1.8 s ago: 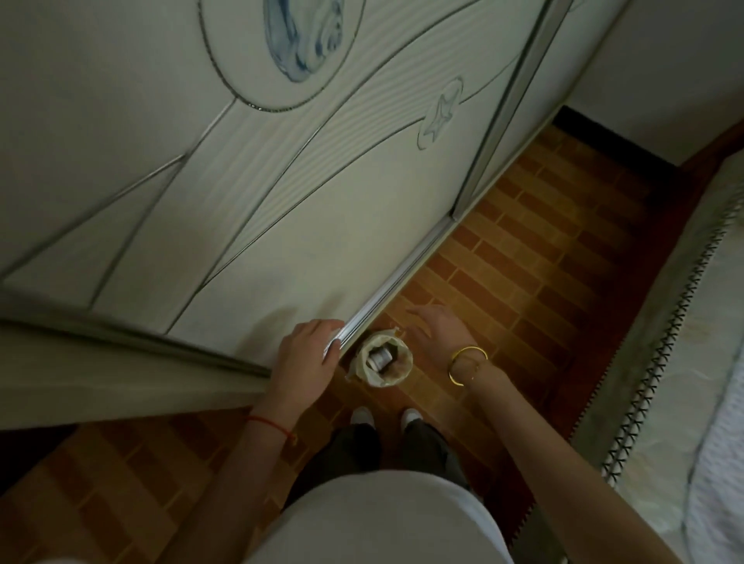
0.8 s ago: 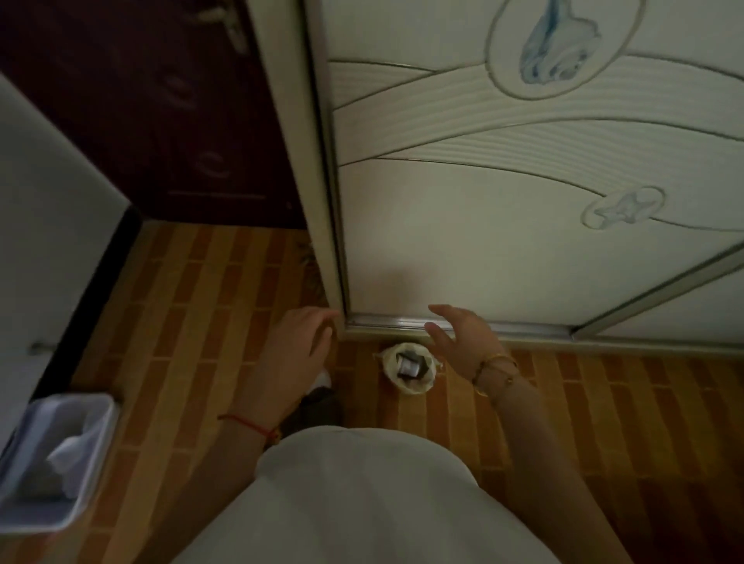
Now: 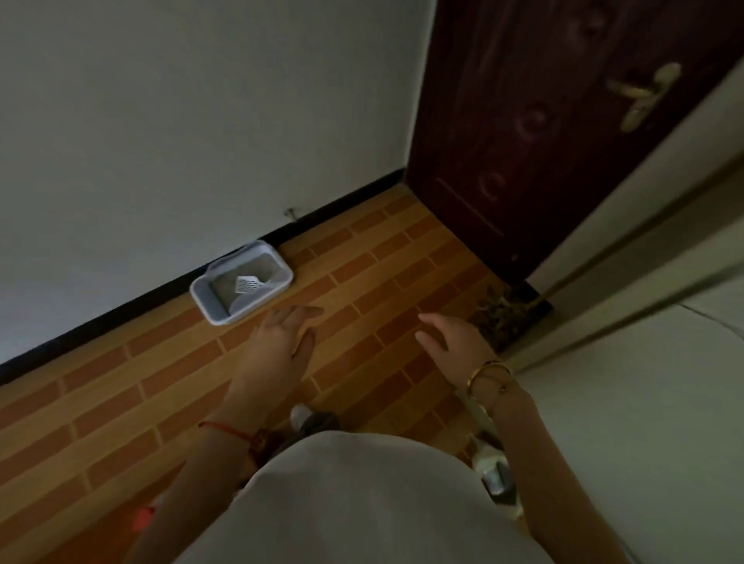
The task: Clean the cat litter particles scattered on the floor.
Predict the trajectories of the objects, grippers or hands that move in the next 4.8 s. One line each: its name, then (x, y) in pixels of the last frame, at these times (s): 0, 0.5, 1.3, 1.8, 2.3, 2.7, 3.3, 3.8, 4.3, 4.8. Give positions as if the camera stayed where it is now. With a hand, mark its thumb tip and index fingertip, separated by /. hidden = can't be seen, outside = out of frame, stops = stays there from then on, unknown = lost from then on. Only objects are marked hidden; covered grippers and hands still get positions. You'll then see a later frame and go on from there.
left hand: (309, 331)/(320, 313) (164, 277)/(170, 261) (61, 221)/(61, 212) (12, 201)/(12, 194) outside outside (38, 256)/(45, 249) (114, 297)/(118, 290) (145, 311)/(150, 306) (154, 318)/(161, 315)
right hand: (417, 330)/(419, 310) (261, 248)/(265, 237) (134, 171)/(134, 170) (74, 160)/(77, 162) (23, 163)/(39, 161) (29, 189)/(47, 188) (110, 240)/(123, 243) (164, 283)/(172, 287) (179, 307)/(187, 307) (206, 331)/(205, 326)

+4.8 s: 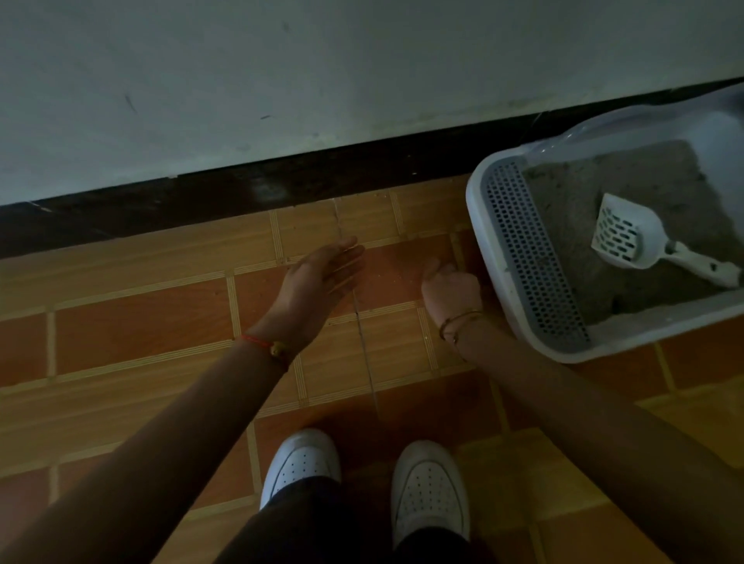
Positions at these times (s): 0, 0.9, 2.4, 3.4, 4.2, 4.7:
small cat litter particles: hidden hidden hidden hidden (156, 384) (175, 377)
left hand: (340, 247)/(358, 241) (320, 286)/(351, 278) (261, 306)/(289, 298) (203, 330)/(230, 313) (139, 374)/(162, 345) (163, 364)/(186, 338)
right hand: (447, 324)/(448, 309) (334, 307)/(347, 307) (269, 296)/(274, 296) unknown

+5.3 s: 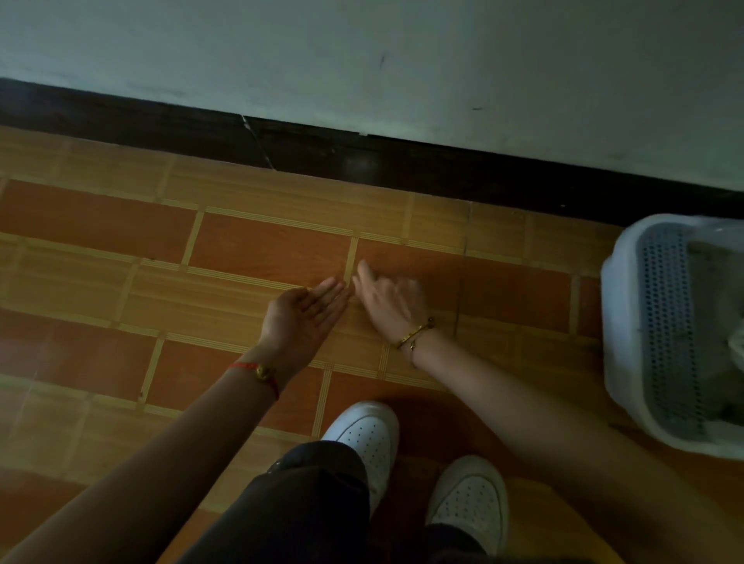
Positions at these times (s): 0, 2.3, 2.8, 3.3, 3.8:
small cat litter particles: (317, 309) hidden (404, 289) (396, 287) (403, 286)
left hand: (313, 293)/(341, 287) (424, 281)/(451, 287) (406, 267)/(435, 267) (398, 268)/(427, 267) (406, 267)/(435, 266)
right hand: (376, 299)/(393, 306) (487, 309)/(487, 319) (536, 216)/(546, 225) (510, 203)/(513, 227) (519, 209)/(516, 230)

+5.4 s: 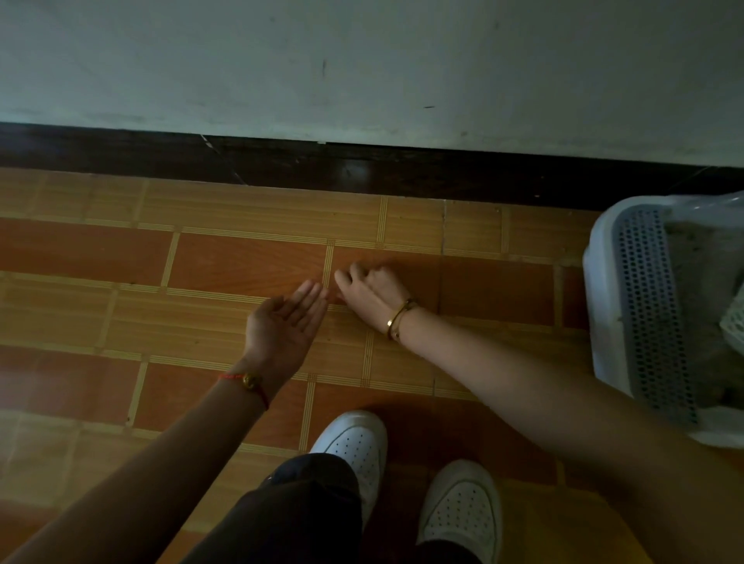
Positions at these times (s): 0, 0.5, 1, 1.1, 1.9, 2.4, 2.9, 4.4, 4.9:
small cat litter particles: (296, 316) (333, 307) (371, 297) (375, 296) (364, 293) (388, 292) (400, 297) (363, 298) (364, 300)

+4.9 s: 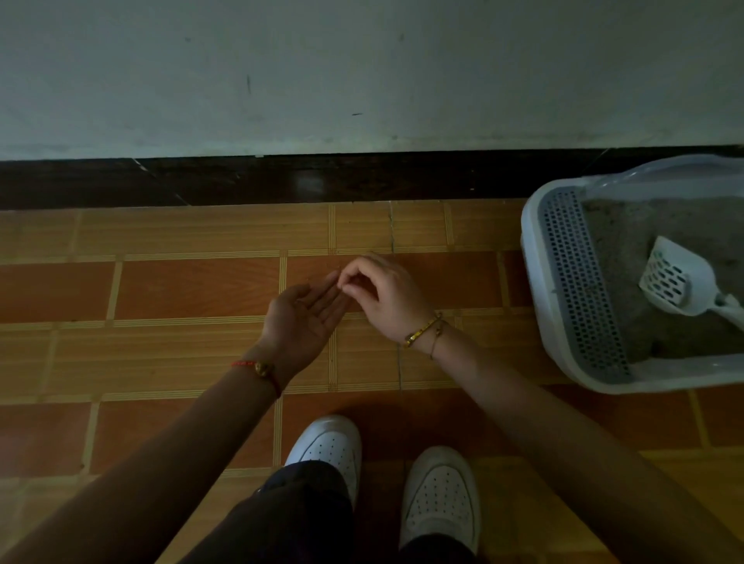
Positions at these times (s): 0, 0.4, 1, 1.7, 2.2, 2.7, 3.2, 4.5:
small cat litter particles: (321, 306) (315, 302) (323, 304) (350, 285) (356, 262) outside hidden hidden
left hand: (316, 285)/(345, 278) (311, 285)/(339, 275) (318, 285)/(346, 277) (341, 265)/(376, 257) (344, 239)/(382, 231) outside unknown
right hand: (348, 284)/(344, 281) (369, 321)/(383, 301) (368, 289)/(373, 295) (384, 249)/(365, 253) (393, 235)/(356, 240) outside unknown

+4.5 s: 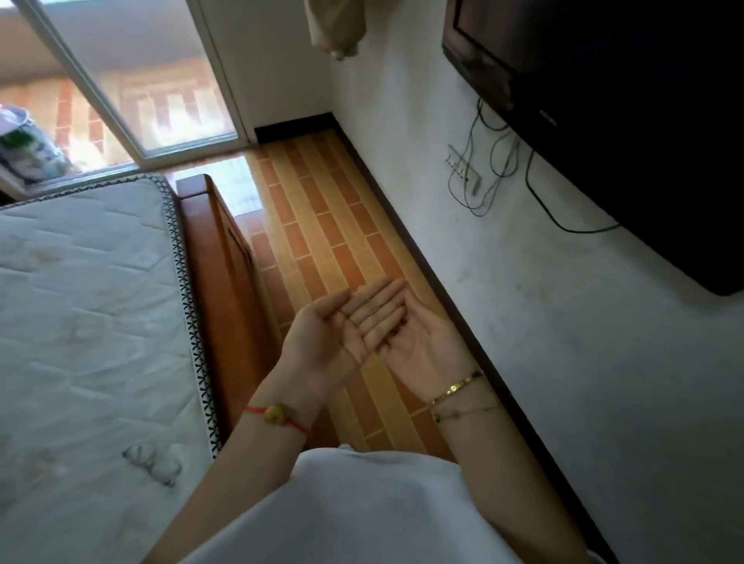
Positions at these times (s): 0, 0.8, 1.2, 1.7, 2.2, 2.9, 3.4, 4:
small cat litter particles: (371, 317) (281, 143) (257, 88) (203, 31) (153, 5) outside outside outside
left hand: (360, 295)/(399, 291) (270, 130)/(294, 123) (246, 77)/(264, 71) (193, 23)/(211, 19) outside outside outside outside
right hand: (404, 291)/(366, 294) (291, 131)/(278, 139) (266, 71)/(255, 70) (211, 17)/(200, 12) outside outside outside outside

